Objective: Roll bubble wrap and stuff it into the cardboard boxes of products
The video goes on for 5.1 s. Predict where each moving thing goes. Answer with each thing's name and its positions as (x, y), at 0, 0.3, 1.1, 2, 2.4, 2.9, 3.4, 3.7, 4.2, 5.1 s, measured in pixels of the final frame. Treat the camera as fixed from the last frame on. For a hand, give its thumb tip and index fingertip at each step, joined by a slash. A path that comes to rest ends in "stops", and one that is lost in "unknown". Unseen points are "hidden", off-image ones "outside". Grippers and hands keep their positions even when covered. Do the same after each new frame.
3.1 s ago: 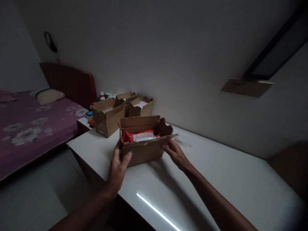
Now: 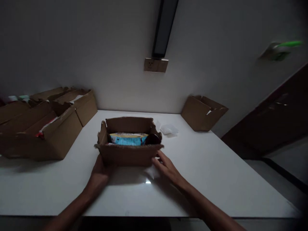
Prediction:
cardboard box with blue and yellow packet: (129, 144) (130, 134) (130, 133) (130, 133) (130, 133) (130, 133) (130, 133) (130, 133) (130, 133) (133, 131)
bubble wrap sheet: (169, 130) (169, 130) (186, 137) (181, 169) (177, 173) (173, 184) (168, 178) (168, 191) (168, 190) (130, 129)
left hand: (115, 162)/(109, 150) (117, 149)/(113, 139) (120, 173)/(121, 163) (158, 199)/(165, 190) (159, 201)/(169, 188) (165, 195)/(172, 183) (163, 189)/(163, 169) (160, 195)/(166, 180) (157, 194)/(163, 172) (114, 142)/(121, 139)
right hand: (153, 159)/(148, 152) (169, 140)/(163, 130) (199, 131)/(201, 135) (195, 171)/(192, 165) (198, 204)/(191, 186) (190, 200)/(183, 188) (178, 193)/(171, 185) (177, 190)/(170, 187) (172, 195)/(169, 181) (133, 124)/(131, 125)

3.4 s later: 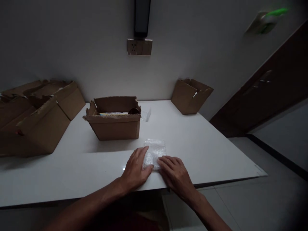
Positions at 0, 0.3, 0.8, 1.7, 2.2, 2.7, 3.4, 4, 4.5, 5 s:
cardboard box with blue and yellow packet: (116, 119) (116, 119) (116, 119) (117, 116) (114, 115) (112, 115) (136, 91) (124, 96) (92, 108) (84, 96)
bubble wrap sheet: (154, 156) (153, 166) (152, 165) (110, 113) (111, 117) hidden hidden hidden (90, 103) (82, 91)
left hand: (149, 166)/(150, 149) (146, 171)/(152, 158) (144, 170)/(151, 152) (98, 128)/(104, 125) (99, 123)/(104, 121) (91, 121)/(84, 108) (114, 107)/(109, 95) (105, 106)/(102, 100) (93, 131)/(82, 119) (89, 116)/(86, 112)
right hand: (162, 168)/(156, 162) (161, 165)/(156, 164) (157, 170)/(156, 159) (118, 110)/(117, 112) (118, 116)/(117, 118) unknown

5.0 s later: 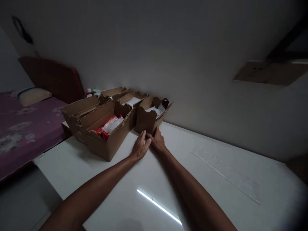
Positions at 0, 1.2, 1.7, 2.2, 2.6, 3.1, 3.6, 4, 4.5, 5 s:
cardboard box with white carton: (299, 170) hidden hidden outside (177, 179) (199, 182) (214, 177) (241, 196) stops
bubble wrap sheet: (226, 172) (226, 172) (226, 172) (226, 172) (226, 172) outside outside outside outside outside
left hand: (150, 140)/(146, 131) (190, 195)/(184, 175) outside/(208, 206) outside/(237, 228) (161, 189)/(149, 167) (168, 196)/(157, 169) (180, 188)/(171, 165) outside/(199, 226) outside outside

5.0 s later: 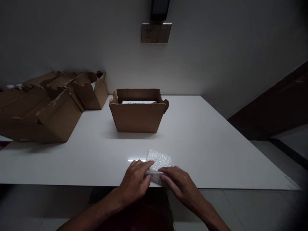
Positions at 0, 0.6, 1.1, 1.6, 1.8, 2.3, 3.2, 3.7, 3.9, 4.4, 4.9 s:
cardboard box with white carton: (138, 111) (138, 111) (138, 111) (142, 111) (143, 110) (141, 110) (150, 115) (131, 102) (129, 107) (87, 116) (81, 111)
bubble wrap sheet: (158, 166) (151, 163) (162, 160) (172, 91) (143, 91) (137, 99) (148, 99) (120, 84) (120, 93) (73, 106) (67, 105)
left hand: (149, 175)/(155, 163) (145, 164)/(138, 148) (145, 152)/(146, 133) (121, 119)/(128, 114) (122, 117)/(129, 114) (122, 110)/(130, 104) (133, 122)/(128, 114) (108, 119)/(98, 105) (105, 127)/(95, 113) (82, 143)/(65, 130) (89, 142)/(81, 131)
right hand: (164, 173)/(159, 169) (159, 167)/(154, 165) (166, 160)/(161, 157) (177, 95)/(175, 96) (150, 90)/(150, 95) (146, 98)/(143, 101) (165, 120)/(162, 110) (147, 110)/(147, 101) (141, 112)/(142, 103) (98, 109)/(99, 100) (95, 130)/(91, 121)

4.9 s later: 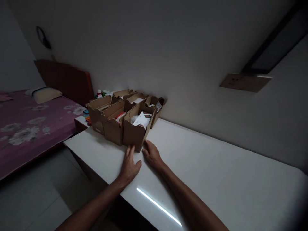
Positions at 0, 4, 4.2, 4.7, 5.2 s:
bubble wrap sheet: (134, 119) (135, 115) (139, 101) (175, 148) (191, 163)
left hand: (138, 160)/(135, 145) (148, 117)/(144, 116) (147, 104)/(143, 107) (176, 159)/(178, 159) (130, 99)/(132, 101)
right hand: (144, 149)/(143, 139) (150, 179)/(146, 175) (150, 180)/(145, 175) (185, 158)/(176, 151) (186, 121)/(187, 122)

